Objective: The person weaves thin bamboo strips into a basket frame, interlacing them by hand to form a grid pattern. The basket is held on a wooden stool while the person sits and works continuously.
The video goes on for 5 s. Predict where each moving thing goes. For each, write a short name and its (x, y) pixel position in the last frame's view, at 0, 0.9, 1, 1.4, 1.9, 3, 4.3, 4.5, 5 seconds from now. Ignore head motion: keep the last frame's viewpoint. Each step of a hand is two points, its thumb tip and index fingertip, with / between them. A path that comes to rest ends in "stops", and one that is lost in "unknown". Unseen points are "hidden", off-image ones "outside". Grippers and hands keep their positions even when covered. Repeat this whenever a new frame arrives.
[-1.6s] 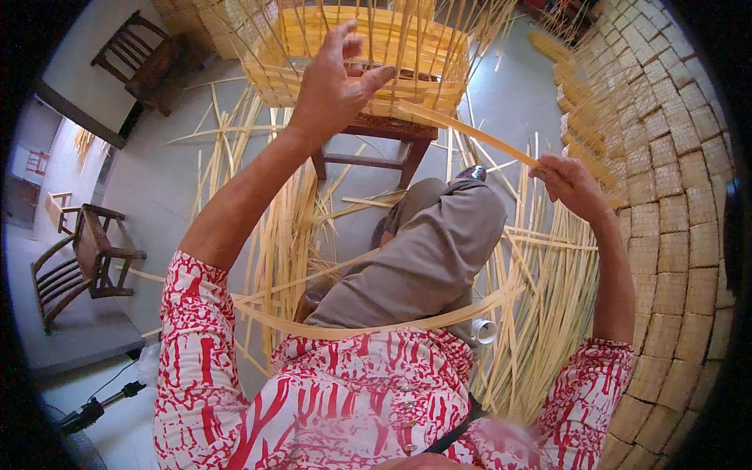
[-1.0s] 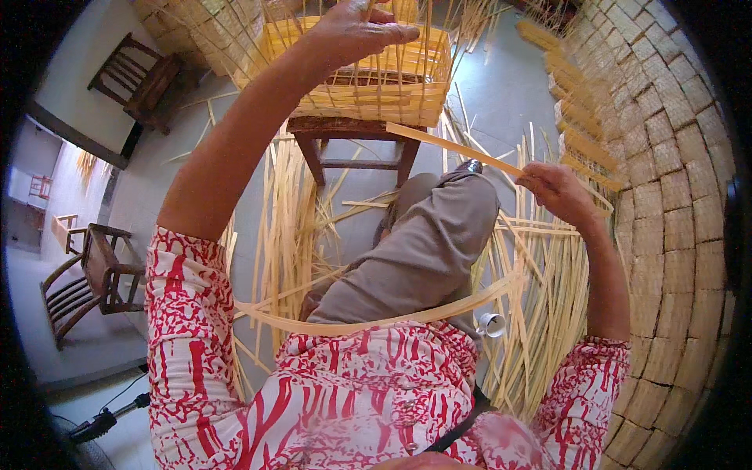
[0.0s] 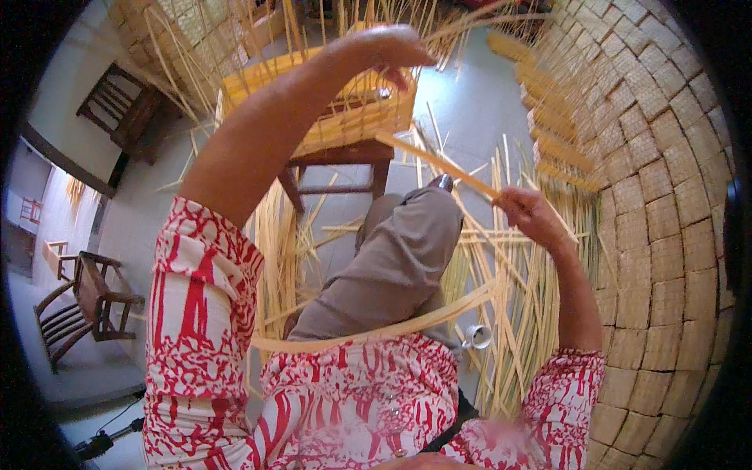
yellow woven bamboo basket: (320, 103) (282, 89) (282, 89) (282, 89) (282, 89) (329, 110) (317, 102) (328, 98) (311, 94)
long wide bamboo strip: (482, 188) (502, 173) (505, 152) (441, 105) (409, 80) (394, 109) (485, 152) (496, 157) (501, 154)
thin pale bamboo strips: (470, 23) (479, 89) (482, 130) (368, 131) hidden hidden hidden hidden hidden
left hand: (427, 79)/(413, 64) (405, 74)/(411, 68) (395, 80)/(403, 76) (364, 103)/(368, 100) (333, 26)/(324, 24) (288, 100)/(289, 100) (339, 81)/(337, 82) (315, 62)/(311, 61) (330, 72)/(326, 74)
right hand: (499, 202)/(497, 207) (526, 196)/(520, 193) (539, 187)/(531, 185) (481, 126)/(466, 119) (427, 87)/(426, 88) (407, 113)/(402, 108) (379, 116)/(385, 116) (384, 114)/(389, 115) (389, 109)/(394, 110)

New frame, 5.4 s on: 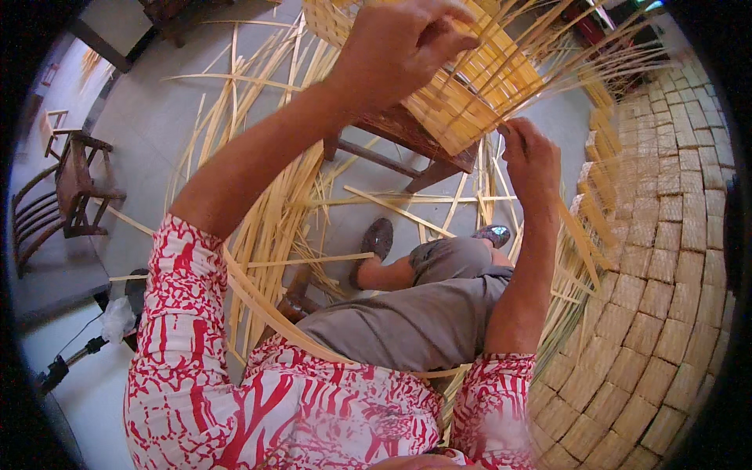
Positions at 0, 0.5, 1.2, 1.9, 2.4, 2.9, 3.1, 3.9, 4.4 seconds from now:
yellow woven bamboo basket: (441, 70) (428, 51) (463, 77) (480, 137) (487, 104) (503, 61) (502, 41) (513, 45) (502, 44)
long wide bamboo strip: (576, 235) (580, 233) (576, 225) (579, 198) (587, 216) (572, 163) (558, 206) (521, 260) (551, 242)
thin pale bamboo strips: hidden hidden hidden hidden hidden hidden hidden (599, 181) (601, 148)
left hand: (462, 48)/(454, 43) (456, 155)/(457, 144) (473, 131)/(481, 126) (458, 168)/(467, 158) (442, 106)/(440, 101) (470, 100)/(467, 94) (473, 93)/(469, 86) stops
right hand: (503, 126)/(507, 131) (511, 124)/(513, 130) (494, 143)/(497, 140) (477, 166)/(505, 170) (514, 132)/(513, 133) (555, 128)/(552, 121) (553, 102)/(543, 82) (563, 102)/(560, 85) (609, 124)/(599, 97)

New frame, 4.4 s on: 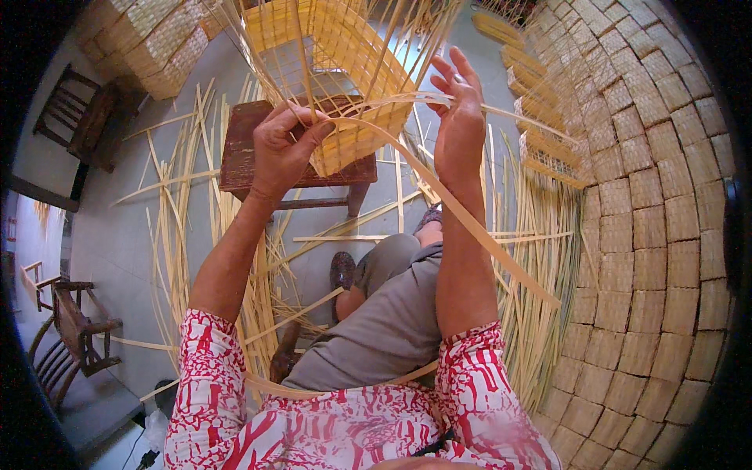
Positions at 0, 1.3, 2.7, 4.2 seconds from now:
yellow woven bamboo basket: (329, 73) (328, 74) (302, 106) (302, 193)
long wide bamboo strip: (464, 217) (453, 78) (494, 183) (305, 188)
thin pale bamboo strips: (470, 106) (442, 109) (413, 76) hidden
left hand: (326, 125)/(321, 123) (328, 107)/(313, 118) (241, 150)/(218, 127) (293, 197)/(296, 187)
right hand: (464, 79)/(447, 57) (479, 111)/(469, 104) (380, 146)/(375, 140) (307, 186)/(344, 169)

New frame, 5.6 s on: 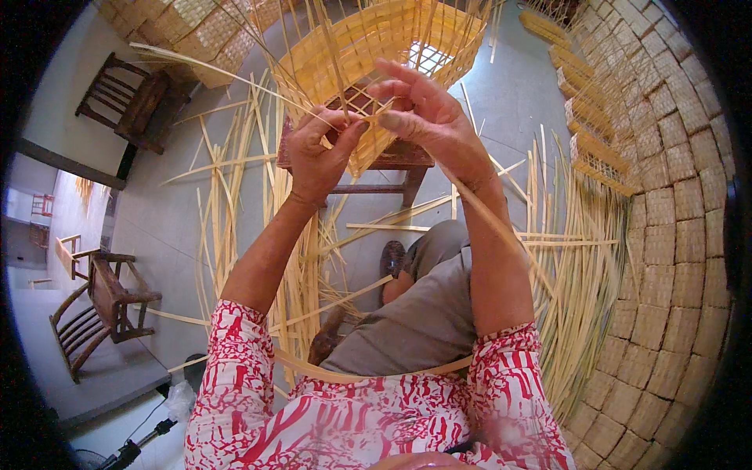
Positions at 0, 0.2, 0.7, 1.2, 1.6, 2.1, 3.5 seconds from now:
yellow woven bamboo basket: (376, 65) (378, 65) (384, 63) (383, 67) (381, 99) (359, 93) (374, 71)
long wide bamboo strip: (488, 217) (475, 237) (494, 209) (408, 79) (383, 118) (342, 119) (379, 85)
thin pale bamboo strips: (382, 108) (498, 113) (475, 104) (470, 114) (478, 105) (460, 107) (431, 84)
left hand: (360, 126)/(356, 121) (361, 125)/(357, 121) (358, 118)/(353, 115) (348, 108)/(341, 112) (300, 131)/(296, 134) (303, 181)/(299, 173) (369, 80)/(365, 77)
right hand: (391, 99)/(384, 78) (412, 89)/(408, 100) (472, 84)/(459, 84) (468, 90)/(457, 78) (462, 111)/(450, 109) (462, 107)/(459, 97) (413, 116)/(409, 93)

